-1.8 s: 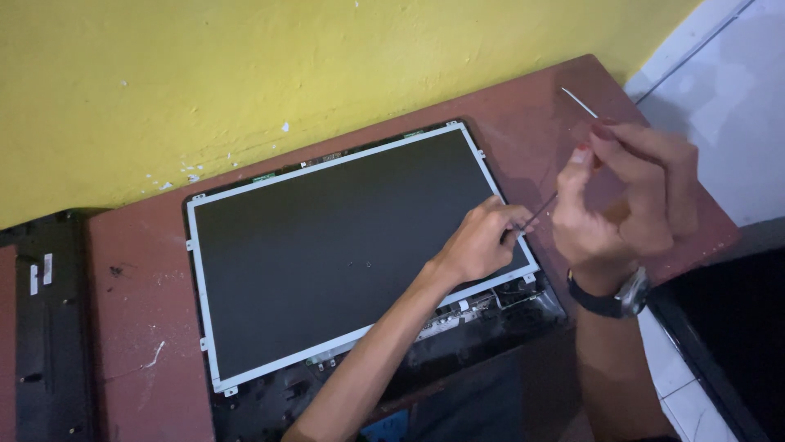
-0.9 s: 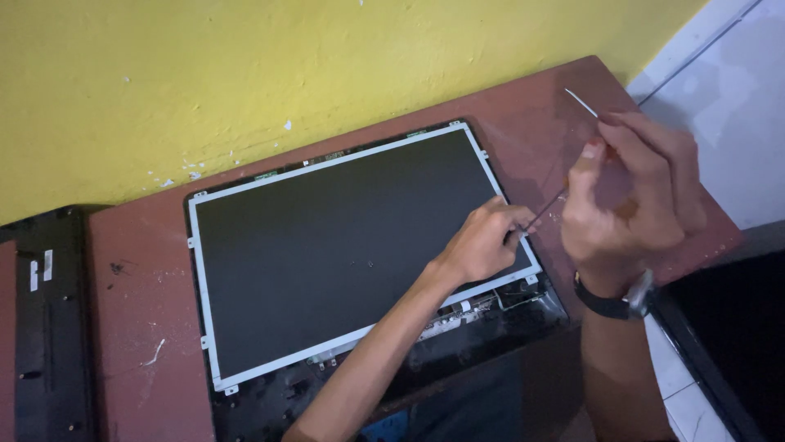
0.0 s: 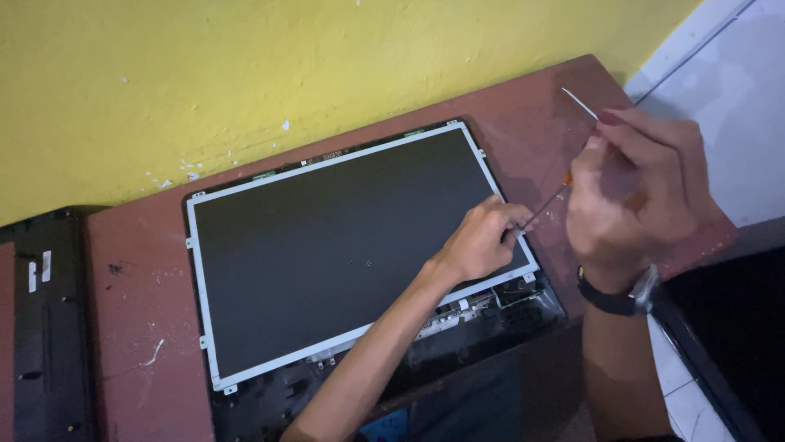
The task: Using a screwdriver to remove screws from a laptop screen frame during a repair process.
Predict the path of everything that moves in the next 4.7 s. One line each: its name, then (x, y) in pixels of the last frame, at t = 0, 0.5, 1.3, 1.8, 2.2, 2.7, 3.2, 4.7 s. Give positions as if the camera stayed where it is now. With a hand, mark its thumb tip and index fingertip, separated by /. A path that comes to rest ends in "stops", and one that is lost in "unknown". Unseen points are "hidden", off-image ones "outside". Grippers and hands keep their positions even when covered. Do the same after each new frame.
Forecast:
orange-handled screwdriver: (567, 182) (581, 179) (569, 184) (580, 186) (565, 198) (565, 197) (587, 183) (569, 195)
right hand: (614, 124)/(606, 131) (641, 118)/(631, 122) (612, 136)/(615, 131) (627, 146)/(627, 132) (608, 130)/(618, 129) (602, 131)/(616, 132) (644, 122)/(637, 127) (604, 126)/(622, 145)

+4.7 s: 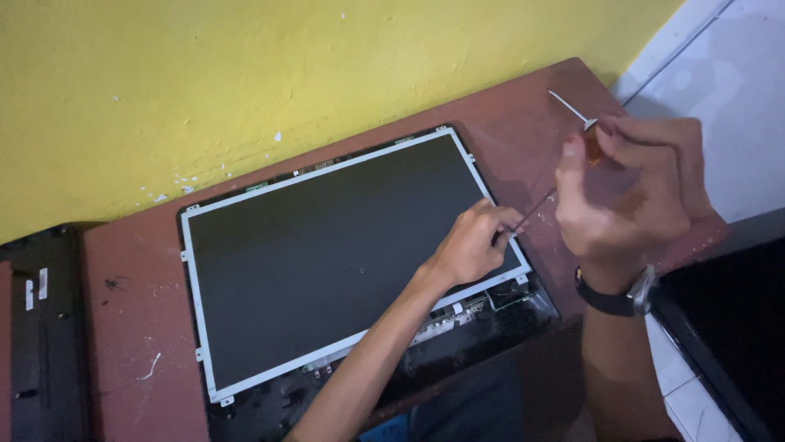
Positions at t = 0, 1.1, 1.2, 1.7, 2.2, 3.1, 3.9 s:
orange-handled screwdriver: (553, 190) (566, 179) (566, 179) (557, 187) (560, 183) (559, 182) (552, 188)
right hand: (584, 123)/(602, 140) (612, 115)/(610, 135) (613, 118)/(609, 136) (596, 126)/(606, 141) (604, 121)/(608, 140) (605, 118)/(600, 131) (574, 128)/(589, 142)

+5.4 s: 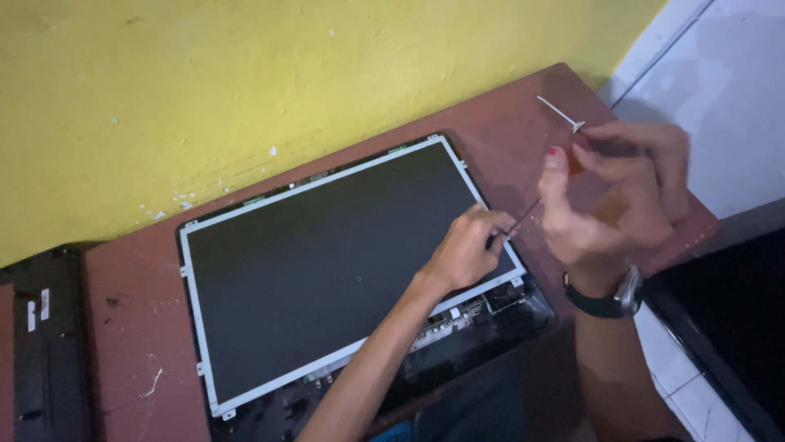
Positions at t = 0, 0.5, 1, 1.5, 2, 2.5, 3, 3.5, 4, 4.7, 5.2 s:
orange-handled screwdriver: (538, 200) (544, 192) (549, 189) (544, 187) (543, 186) (537, 194) (543, 188) (553, 165) (555, 171) (535, 170) (509, 161)
left hand: (497, 240)/(512, 241) (497, 239)/(514, 238) (496, 240)/(514, 239) (495, 240)/(514, 237) (497, 238)/(512, 239) (492, 239)/(511, 240) (491, 238)/(508, 239) (502, 236)/(514, 233) (502, 232)/(508, 233) (501, 229)/(505, 224) (357, 228)/(352, 217)
right hand: (569, 132)/(577, 155) (584, 134)/(578, 144) (584, 132)/(588, 147) (569, 128)/(576, 143) (573, 127)/(578, 139) (560, 131)/(570, 142) (572, 127)/(574, 140) (544, 138)/(549, 144) (545, 137)/(558, 144) (532, 154)/(535, 147) (551, 148)/(594, 146)

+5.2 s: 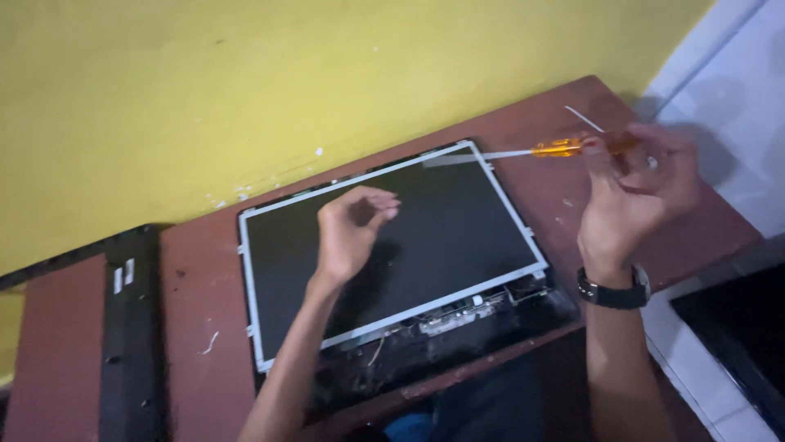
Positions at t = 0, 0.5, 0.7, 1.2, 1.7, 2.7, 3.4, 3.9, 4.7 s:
orange-handled screwdriver: (546, 150) (469, 171) (485, 161) (557, 101) (538, 66) (527, 60) (530, 64) (533, 71) (532, 74)
left hand: (397, 210)/(394, 199) (385, 255)/(384, 249) (389, 260)/(389, 252) (392, 214)/(385, 187) (498, 159)/(505, 144) (502, 161)/(507, 157) (498, 165)/(503, 163) (497, 165)/(500, 163) (488, 161)/(498, 161)
right hand: (588, 138)/(631, 135) (495, 181)/(504, 180) (510, 176)/(515, 168) (606, 75)/(633, 64) (539, 27)/outside (518, 26)/outside (527, 22)/outside (532, 22)/(554, 10) (526, 39)/(552, 19)

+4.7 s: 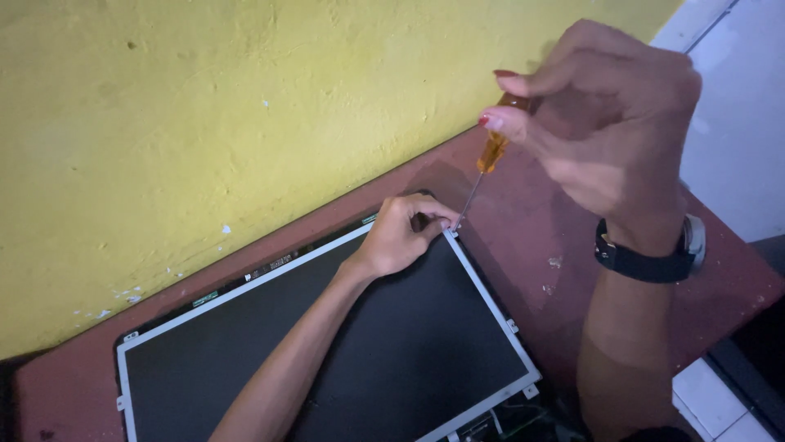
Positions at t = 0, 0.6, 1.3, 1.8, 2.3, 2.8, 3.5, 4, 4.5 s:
right hand: (473, 113)/(506, 87) (475, 113)/(495, 88) (460, 112)/(470, 96) (465, 115)/(482, 100) (462, 129)/(483, 117) (470, 126)/(491, 111) (473, 124)/(492, 105) (479, 119)/(487, 110) (477, 127)/(486, 114)

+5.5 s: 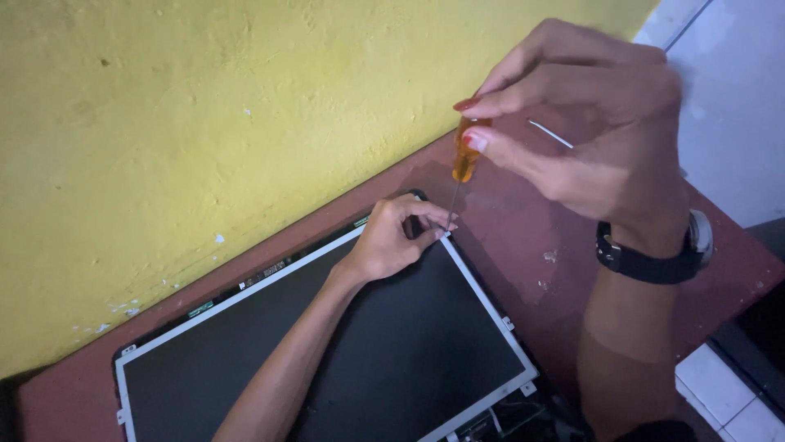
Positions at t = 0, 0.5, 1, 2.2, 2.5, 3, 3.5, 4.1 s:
left hand: (446, 231)/(454, 223) (445, 231)/(455, 222) (442, 231)/(451, 221) (447, 231)/(452, 222) (444, 234)/(452, 223) (442, 233)/(451, 218) (438, 217)/(449, 209) (438, 221)/(449, 216)
right hand: (451, 125)/(472, 115) (457, 124)/(470, 118) (464, 121)/(465, 101) (451, 123)/(468, 123) (442, 138)/(461, 122) (440, 144)/(469, 126) (461, 122)/(471, 109) (441, 145)/(464, 129)

